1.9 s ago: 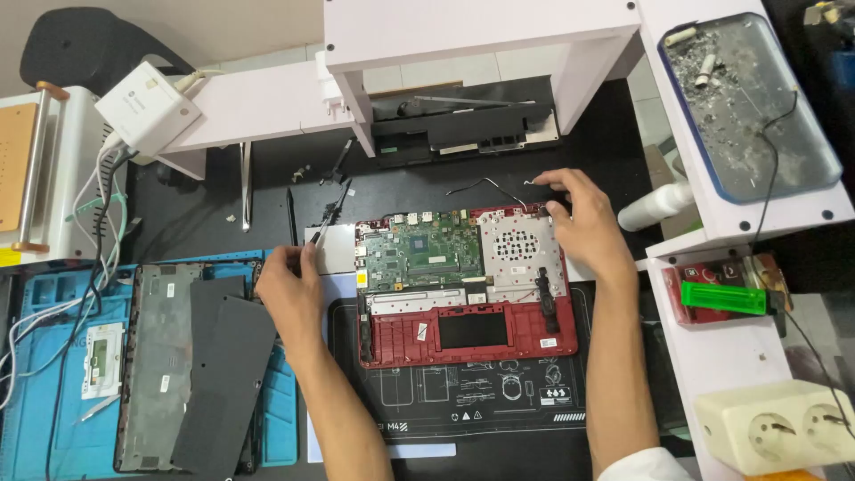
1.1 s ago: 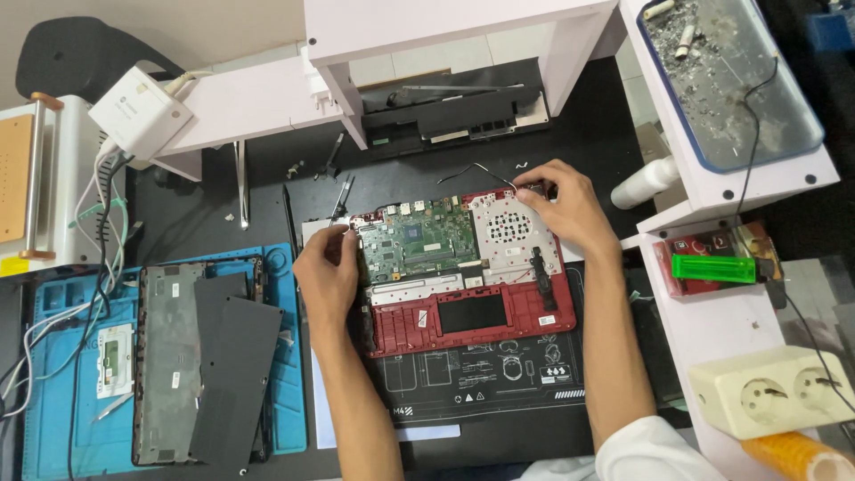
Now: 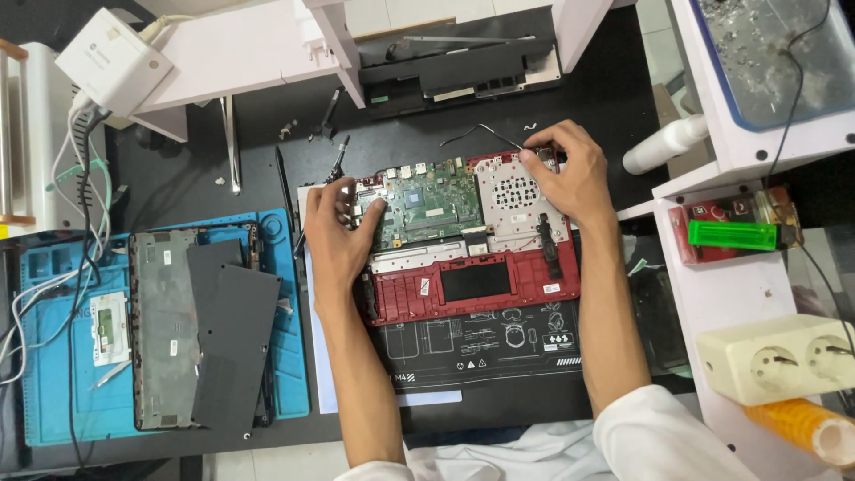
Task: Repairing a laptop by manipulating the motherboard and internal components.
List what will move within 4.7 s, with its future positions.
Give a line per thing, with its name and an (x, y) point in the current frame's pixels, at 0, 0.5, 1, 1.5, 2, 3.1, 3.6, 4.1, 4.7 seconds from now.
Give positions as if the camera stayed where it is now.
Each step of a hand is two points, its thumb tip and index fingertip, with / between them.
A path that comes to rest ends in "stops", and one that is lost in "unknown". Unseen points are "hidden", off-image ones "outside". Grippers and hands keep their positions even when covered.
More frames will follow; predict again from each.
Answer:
black-handled precision screwdriver: (327, 184) (327, 184) (327, 184) (327, 184) (308, 199) (397, 212) (448, 217) (455, 214) (456, 214)
left hand: (382, 205)/(354, 182) (400, 218)/(354, 175) (400, 222)/(353, 173) (383, 212)/(339, 173) (312, 208)/(300, 204) (399, 211)/(396, 203) (432, 241)/(446, 215) (431, 230)/(449, 201) (435, 225)/(446, 211)
right hand: (526, 153)/(533, 146) (524, 153)/(531, 145) (519, 164)/(533, 138) (484, 241)/(476, 203) (491, 233)/(477, 203) (493, 231)/(494, 218) (492, 223)/(493, 213) stops

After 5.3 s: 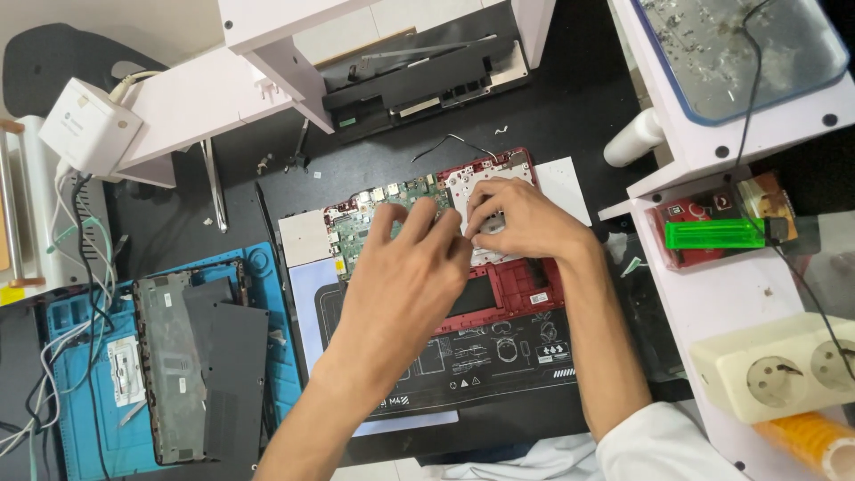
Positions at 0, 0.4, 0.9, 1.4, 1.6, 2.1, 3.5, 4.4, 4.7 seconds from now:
black-handled precision screwdriver: hidden hidden hidden hidden hidden hidden (362, 233) (376, 218) (366, 218)
left hand: (429, 274)/(437, 259) (447, 252)/(449, 246) (454, 238)/(457, 222) (444, 251)/(448, 232) (441, 255)/(447, 236) (441, 255)/(444, 229) (353, 223)/(344, 226) (370, 208)/(363, 222) (362, 226)/(353, 217)
right hand: (481, 242)/(474, 233) (482, 242)/(479, 225) (475, 235)/(472, 215) (474, 243)/(468, 222) (472, 241)/(456, 203) (481, 245)/(468, 227) (466, 245)/(466, 233) (449, 219)/(427, 196) (446, 208)/(430, 189)

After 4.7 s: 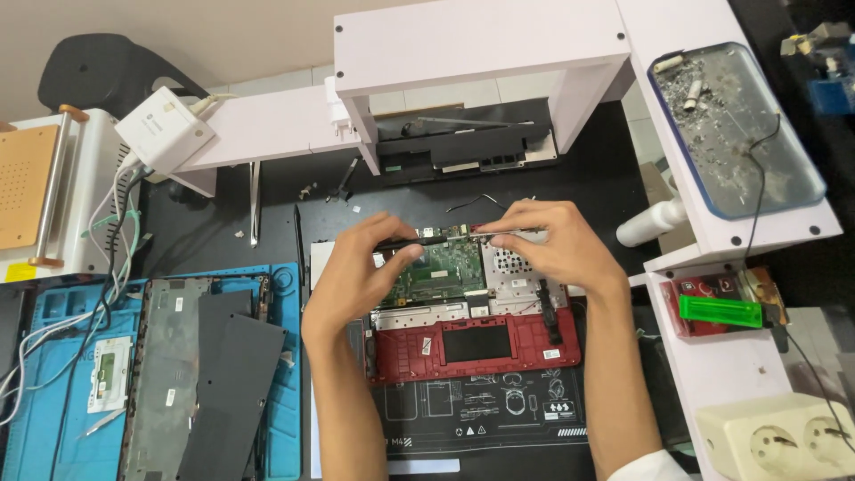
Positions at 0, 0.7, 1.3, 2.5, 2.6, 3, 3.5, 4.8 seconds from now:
black-handled precision screwdriver: (430, 240) (439, 226) (437, 222) (436, 224) (436, 225) (436, 223) (437, 216) (443, 211)
left hand: (421, 248)/(410, 239) (419, 234)/(414, 220) (417, 231)/(411, 214) (415, 234)/(411, 216) (415, 233)/(411, 215) (419, 229)/(414, 215) (420, 222)/(415, 211) (421, 219)/(417, 208)
right hand: (493, 245)/(481, 226) (505, 228)/(501, 213) (510, 229)/(504, 212) (512, 224)/(511, 210) (507, 231)/(506, 214) (478, 235)/(480, 222) (482, 226)/(487, 216) (485, 221)/(490, 210)

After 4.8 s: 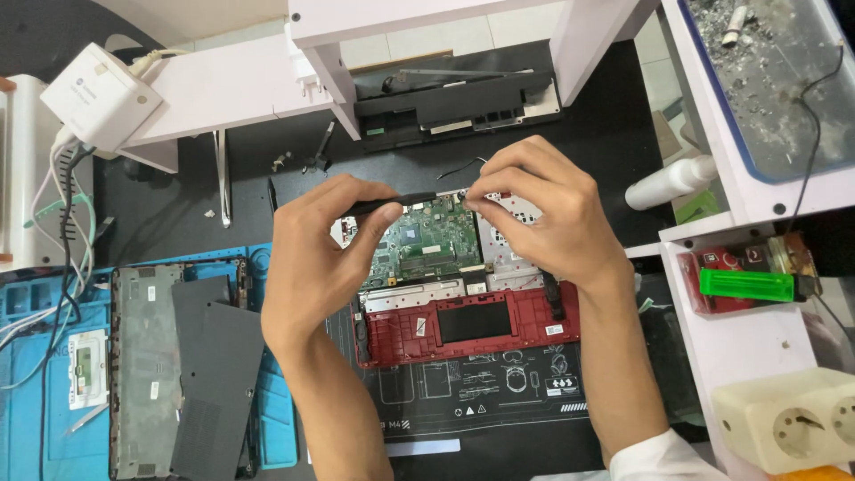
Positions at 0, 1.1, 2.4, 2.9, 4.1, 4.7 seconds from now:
black-handled precision screwdriver: (421, 198) (375, 198) (389, 252) (431, 258) (468, 251) hidden
left hand: (395, 209)/(390, 196) (335, 208)/(327, 195) (369, 254)/(368, 243) (419, 259)/(413, 252) (461, 250)/(446, 249) (477, 284)/(492, 258)
right hand: (472, 206)/(477, 194) (543, 144)/(540, 149) (489, 260)/(467, 180) (484, 265)/(457, 189) (476, 263)/(452, 188) (500, 246)/(454, 190)

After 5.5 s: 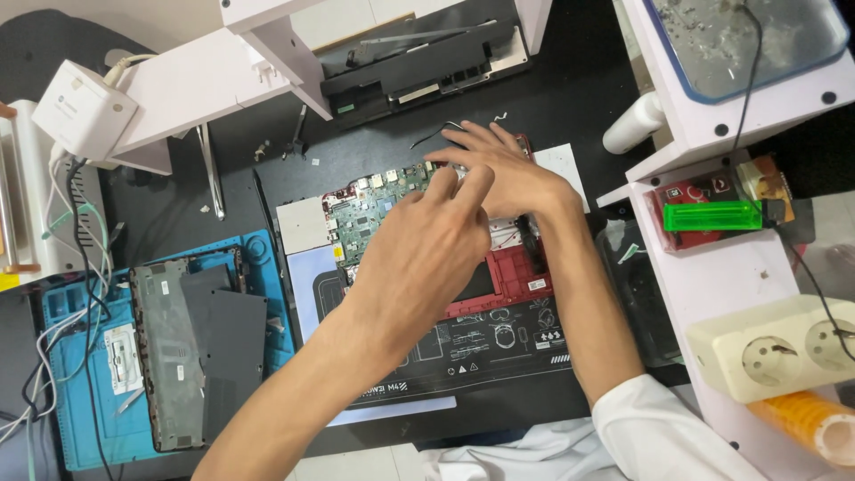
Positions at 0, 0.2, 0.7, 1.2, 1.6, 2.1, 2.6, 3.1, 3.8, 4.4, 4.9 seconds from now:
black-handled precision screwdriver: hidden hidden (449, 174) hidden hidden hidden hidden (419, 175) (352, 183) (360, 191) (364, 190)
left hand: (452, 235)/(444, 228) (440, 234)/(443, 218) (443, 225)/(442, 210) (445, 219)/(444, 205) (444, 223)/(444, 211) (450, 231)/(443, 219) (447, 227)/(444, 214) (413, 211)/(412, 193) (327, 174)/(326, 191) (333, 177)/(337, 213) (334, 177)/(340, 210)
right hand: (462, 211)/(431, 158) (474, 215)/(431, 160) (455, 211)/(430, 165) (458, 215)/(429, 163) (450, 213)/(426, 160) (462, 214)/(429, 160) (453, 211)/(431, 161) (464, 222)/(430, 154) (470, 171)/(467, 153) (465, 143)/(453, 132) (442, 166)/(419, 144)

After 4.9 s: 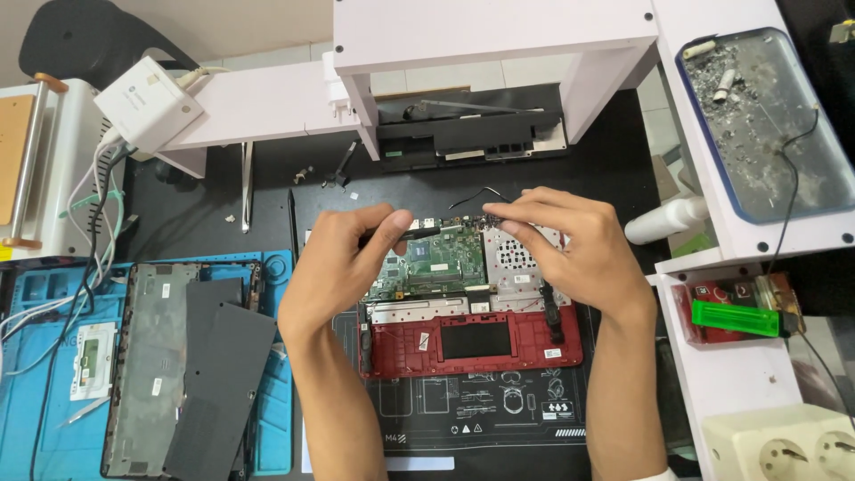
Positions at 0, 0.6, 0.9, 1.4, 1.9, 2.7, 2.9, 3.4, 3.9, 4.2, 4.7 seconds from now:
left hand: (406, 216)/(396, 246) (418, 243)/(408, 241) (416, 241)/(408, 241) (416, 239)/(413, 238) (411, 226)/(403, 252) (422, 243)/(409, 241) (423, 243)/(412, 240) (420, 241)/(411, 237) (425, 247)/(413, 235) (427, 246)/(415, 234) (421, 239)/(414, 238)
right hand: (507, 226)/(492, 202) (508, 228)/(497, 210) (505, 233)/(495, 209) (506, 234)/(501, 210) (509, 231)/(501, 212) (508, 231)/(501, 212) (508, 230)/(501, 214) (501, 248)/(502, 218) (501, 250)/(507, 229) (499, 248)/(505, 229) (493, 254)/(498, 231)

